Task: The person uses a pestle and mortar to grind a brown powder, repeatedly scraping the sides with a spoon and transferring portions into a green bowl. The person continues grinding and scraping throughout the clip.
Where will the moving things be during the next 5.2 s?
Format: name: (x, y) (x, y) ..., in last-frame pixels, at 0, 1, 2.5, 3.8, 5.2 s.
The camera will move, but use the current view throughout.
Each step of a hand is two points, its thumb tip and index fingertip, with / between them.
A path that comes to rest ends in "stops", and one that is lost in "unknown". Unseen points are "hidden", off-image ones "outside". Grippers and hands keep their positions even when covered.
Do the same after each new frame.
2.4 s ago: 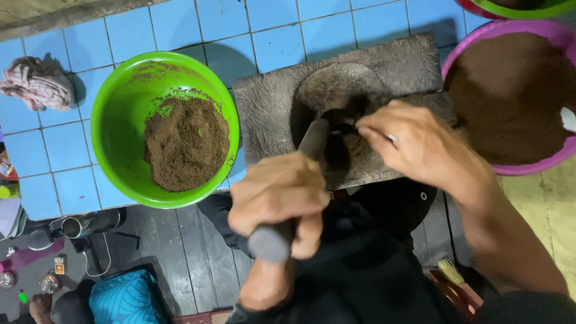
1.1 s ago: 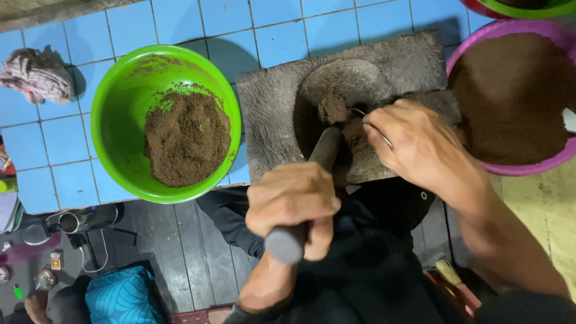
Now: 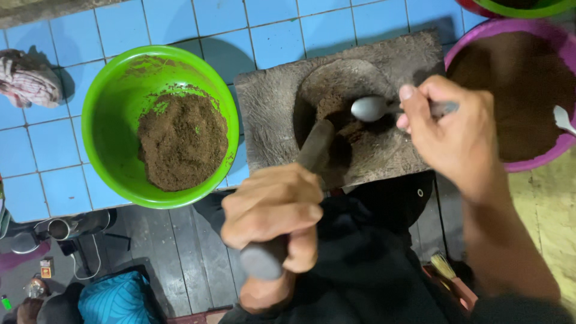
dark pestle: (299, 180) (343, 168) (333, 160) (321, 179) (297, 190)
metal spoon: (399, 108) (379, 114) (401, 118) (386, 121) (365, 124)
left hand: (312, 218)/(317, 214) (358, 189)/(368, 196) (351, 173)/(358, 179) (335, 220)/(340, 221) (294, 233)/(302, 231)
right hand: (408, 94)/(411, 119) (381, 120)/(377, 114) (421, 107)/(413, 131) (395, 132)/(385, 122) (374, 128)/(368, 123)

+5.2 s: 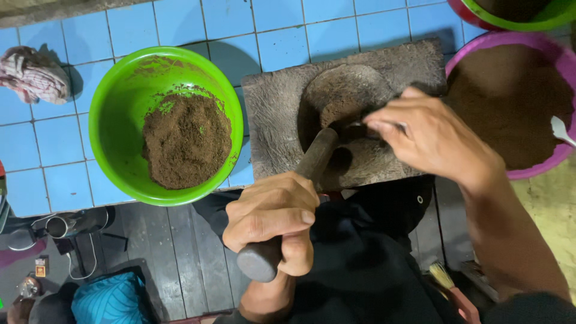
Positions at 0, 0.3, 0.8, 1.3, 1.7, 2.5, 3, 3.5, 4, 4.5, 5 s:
dark pestle: (301, 180) (309, 177) (313, 169) (332, 152) (353, 141) (350, 138) (335, 146) (316, 167) (320, 159) (313, 176) (327, 165)
metal spoon: (366, 124) (384, 102) (363, 130) (383, 106) (396, 96) (403, 97) (396, 95) (383, 102) (365, 113) (388, 137) (376, 109)
left hand: (298, 220)/(305, 220) (307, 211)/(315, 218) (312, 197)/(317, 206) (341, 189)/(345, 193) (355, 169)/(358, 180) (360, 146)/(372, 156) (347, 153)/(360, 168) (339, 176)/(344, 196) (332, 160)/(339, 177) (318, 196)/(324, 201) (336, 180)/(342, 188)
right hand: (375, 128)/(368, 123) (386, 100)/(376, 109) (368, 136)/(362, 131) (393, 114)/(384, 105) (406, 100)/(396, 93) (419, 97)/(403, 95) (408, 96)/(396, 92) (390, 107)/(378, 105) (371, 118)/(357, 118) (392, 137)/(386, 141) (375, 117)/(382, 109)

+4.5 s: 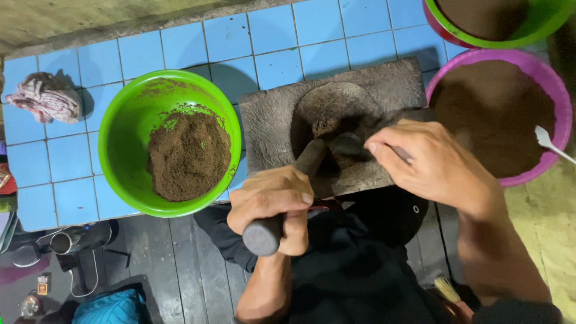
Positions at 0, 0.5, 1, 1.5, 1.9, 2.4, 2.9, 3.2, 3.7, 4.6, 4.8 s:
dark pestle: (295, 180) (308, 171) (300, 188) (322, 181) (319, 181) (299, 192) (299, 184) (303, 182) (293, 187) (294, 193) (292, 191)
metal spoon: (371, 148) (361, 123) (362, 139) (374, 124) (383, 142) (361, 125) (372, 120) (367, 122) (348, 142) (348, 129) (367, 132)
left hand: (299, 197)/(305, 202) (316, 184)/(322, 191) (306, 203)/(313, 213) (326, 192)/(332, 201) (327, 188)/(329, 195) (305, 206)/(311, 218) (302, 204)/(311, 210) (308, 219)/(313, 216) (295, 230)/(304, 227) (292, 247)/(301, 242) (287, 229)/(295, 237)
right hand: (373, 147)/(369, 152) (361, 130)/(367, 123) (358, 147)/(365, 142) (374, 133)/(376, 128) (383, 148)/(384, 147) (356, 133)/(360, 130) (371, 126)/(373, 120) (371, 130)/(372, 125) (343, 136)/(368, 159) (346, 136)/(343, 130) (370, 141)/(366, 134)

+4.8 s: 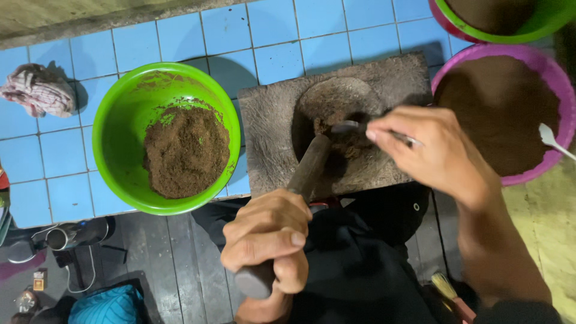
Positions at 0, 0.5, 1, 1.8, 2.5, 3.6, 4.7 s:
dark pestle: (295, 193) (288, 208) (288, 203) (312, 186) (340, 165) (290, 213) (288, 203)
metal spoon: (371, 130) (366, 118) (361, 137) (372, 121) (390, 109) (348, 120) (365, 115)
left hand: (289, 234)/(297, 242) (282, 265)/(288, 263) (282, 257)/(290, 258) (314, 232)/(321, 230) (357, 188)/(367, 197) (293, 264)/(303, 261) (291, 260)/(304, 258)
right hand: (374, 139)/(370, 131) (368, 128)/(363, 115) (363, 149)/(357, 145) (376, 129)/(378, 134) (389, 114)/(388, 112) (346, 128)/(340, 118) (363, 123)/(357, 112)

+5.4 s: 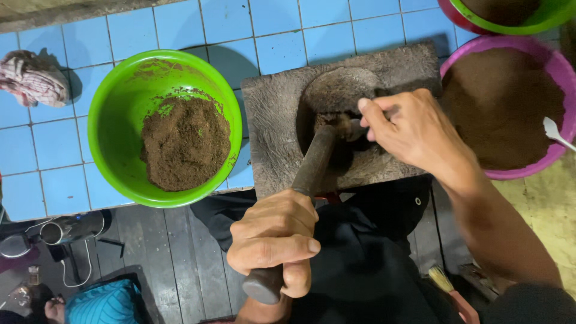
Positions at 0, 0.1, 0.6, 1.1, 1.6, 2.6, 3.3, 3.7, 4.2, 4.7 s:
dark pestle: (301, 191) (301, 192) (335, 165) (348, 143) (330, 149) (327, 162) (329, 166) (326, 170) (339, 149) (348, 140)
metal spoon: (367, 121) (367, 134) (387, 118) (392, 102) (386, 102) (381, 108) (377, 112) (366, 130) (403, 104) (412, 98)
left hand: (302, 248)/(314, 249) (302, 250)/(314, 249) (351, 196)/(357, 203) (359, 148)/(370, 159) (352, 158)/(365, 169) (343, 186)/(352, 198) (343, 209)/(352, 213) (339, 213)/(346, 213) (362, 165)/(371, 176) (367, 144)/(375, 159)
right hand: (362, 102)/(364, 129) (358, 118)/(359, 140) (384, 108)/(402, 125) (391, 105)/(392, 99) (396, 101)/(389, 96) (393, 109)/(385, 106) (401, 120)/(387, 126) (371, 125)/(376, 131) (426, 96)/(407, 105) (441, 90)/(418, 98)

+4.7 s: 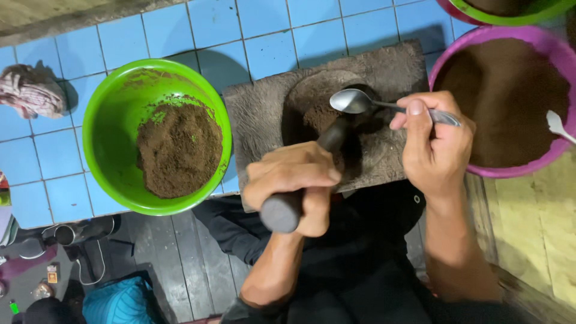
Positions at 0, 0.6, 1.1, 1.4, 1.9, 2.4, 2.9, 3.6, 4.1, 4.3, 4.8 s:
dark pestle: (314, 162) (297, 170) (264, 207) (276, 211) (280, 219) (272, 213) (252, 228) (262, 236) (277, 218) (283, 206) (289, 214)
metal spoon: (392, 107) (365, 114) (360, 127) (353, 133) (351, 115) (356, 121) (357, 148) (358, 119) (358, 118) (362, 123) (357, 123)
left hand: (333, 165)/(341, 181) (317, 174)/(324, 191) (268, 226)/(282, 233) (281, 231)/(292, 239) (291, 244)/(304, 243) (281, 240)/(295, 243) (250, 284)/(260, 287) (261, 294)/(282, 275) (281, 260)/(296, 257) (291, 235)/(301, 243) (295, 233)/(310, 246)
right hand: (420, 100)/(399, 106) (377, 115)/(358, 113) (370, 127)/(360, 134) (345, 141)/(344, 133) (359, 125)/(348, 116) (363, 128)/(357, 121) (372, 154)/(363, 147) (362, 125)/(356, 119) (359, 128)/(361, 127) (367, 121)/(368, 130) (365, 133)/(353, 124)

